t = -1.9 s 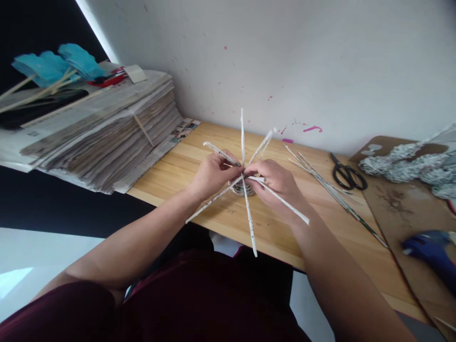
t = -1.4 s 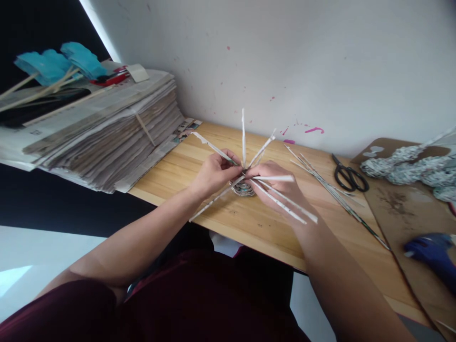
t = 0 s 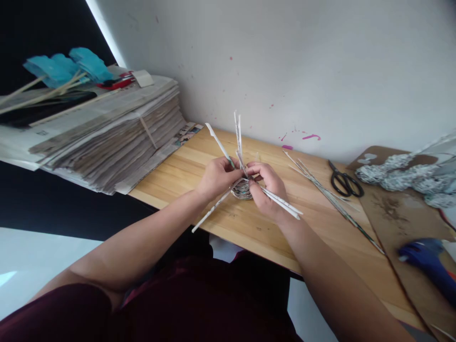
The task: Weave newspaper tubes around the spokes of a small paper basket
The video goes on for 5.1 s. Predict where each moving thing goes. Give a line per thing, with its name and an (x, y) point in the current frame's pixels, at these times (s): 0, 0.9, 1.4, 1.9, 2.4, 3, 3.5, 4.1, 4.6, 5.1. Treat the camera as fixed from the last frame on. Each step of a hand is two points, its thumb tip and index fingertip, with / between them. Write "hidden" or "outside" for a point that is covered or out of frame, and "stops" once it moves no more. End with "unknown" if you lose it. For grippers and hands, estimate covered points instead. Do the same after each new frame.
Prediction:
left hand: (248, 173)/(244, 171) (248, 175)/(239, 170) (245, 171)/(236, 171) (233, 175)/(241, 171) (243, 177)/(239, 178) (244, 181)/(241, 180) (242, 177)/(245, 178) (242, 180)/(244, 184) (243, 179)/(240, 180) (243, 179)/(241, 181)
right hand: (251, 182)/(245, 175) (242, 181)/(245, 181) (245, 179)/(244, 180) (246, 179)/(245, 177) (248, 177)/(248, 172) (248, 178)/(250, 181) (249, 181)/(248, 180) (251, 178)/(247, 181) (250, 176)/(250, 179) (248, 185)/(249, 186)

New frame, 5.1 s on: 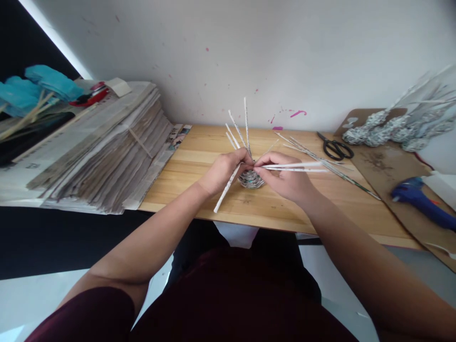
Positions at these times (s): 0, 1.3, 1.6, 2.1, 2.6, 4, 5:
left hand: (248, 167)/(246, 168) (251, 164)/(249, 169) (251, 161)/(251, 167) (252, 158)/(250, 165) (255, 160)/(249, 164) (257, 181)/(251, 167) (253, 179)/(250, 167)

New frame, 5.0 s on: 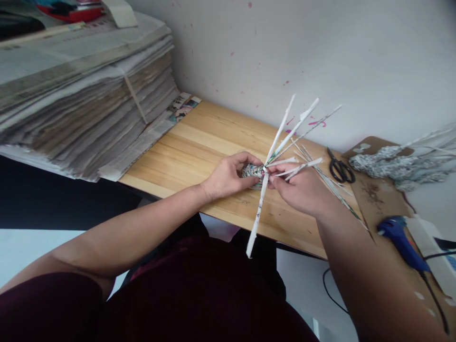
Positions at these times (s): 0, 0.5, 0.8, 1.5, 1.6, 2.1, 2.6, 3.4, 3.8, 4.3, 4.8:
small woven newspaper basket with spokes: (257, 173) (257, 175) (259, 174) (260, 172) (259, 172) (260, 172) (260, 172) (260, 173) (260, 173) (260, 172) (269, 173)
left hand: (260, 180)/(260, 167) (261, 179)/(258, 169) (263, 180)/(260, 168) (263, 178)/(260, 167) (262, 178)/(260, 167) (263, 176)/(259, 165) (260, 176)/(257, 168) (261, 179)/(258, 167) (261, 178)/(259, 167) (262, 177)/(258, 165) (261, 183)/(271, 181)
right hand: (272, 176)/(263, 178) (272, 177)/(263, 181) (273, 176)/(264, 177) (268, 179)/(264, 179) (269, 178)/(265, 182) (267, 177)/(269, 178) (268, 177)/(265, 177) (269, 178)/(271, 187) (259, 174)/(275, 184) (269, 181)/(267, 182) (269, 179)/(265, 181)

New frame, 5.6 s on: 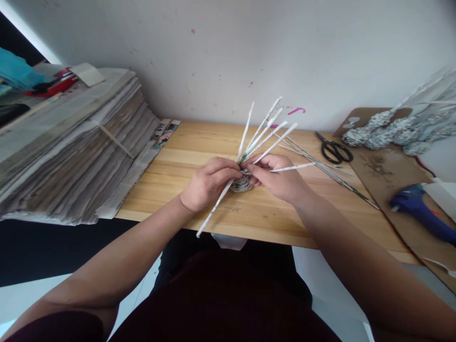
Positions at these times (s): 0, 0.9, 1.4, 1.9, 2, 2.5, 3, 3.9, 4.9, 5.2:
right hand: (242, 166)/(243, 166) (241, 166)/(236, 169) (242, 164)/(237, 165) (245, 170)/(244, 164) (248, 170)/(250, 164) (253, 169)/(253, 172) (253, 166)/(246, 165) (248, 174)/(248, 175) (254, 182)/(241, 183) (253, 178)/(247, 179)

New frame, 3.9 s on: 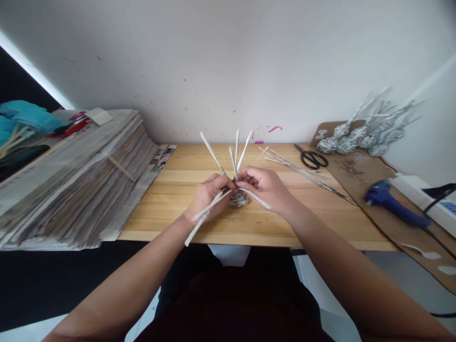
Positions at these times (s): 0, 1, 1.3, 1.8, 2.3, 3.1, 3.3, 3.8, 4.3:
left hand: (236, 190)/(234, 192) (233, 188)/(236, 186) (234, 190)/(232, 183) (229, 187)/(233, 187) (230, 183)/(236, 187) (233, 179)/(240, 181) (233, 187)/(237, 184) (233, 184)/(234, 186) (235, 183)/(231, 185)
right hand: (238, 185)/(238, 186) (243, 192)/(233, 194) (242, 188)/(237, 189) (242, 188)/(236, 192) (241, 182)/(236, 186) (244, 183)/(235, 184) (244, 183)/(238, 185) (241, 178)/(240, 183) (238, 176)/(241, 186)

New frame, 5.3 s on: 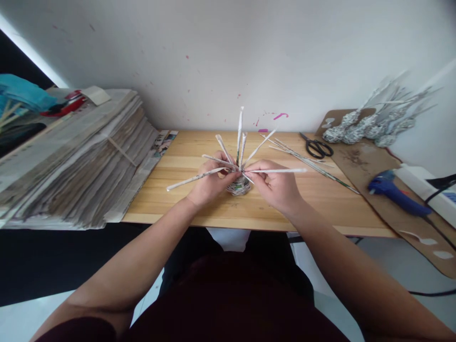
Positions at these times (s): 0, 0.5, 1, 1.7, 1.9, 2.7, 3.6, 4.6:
right hand: (247, 172)/(245, 175) (247, 169)/(244, 170) (247, 167)/(251, 169) (245, 169)/(247, 169) (245, 172)/(245, 173) (240, 170)/(234, 166) (240, 178)/(245, 179) (245, 170)/(244, 173)

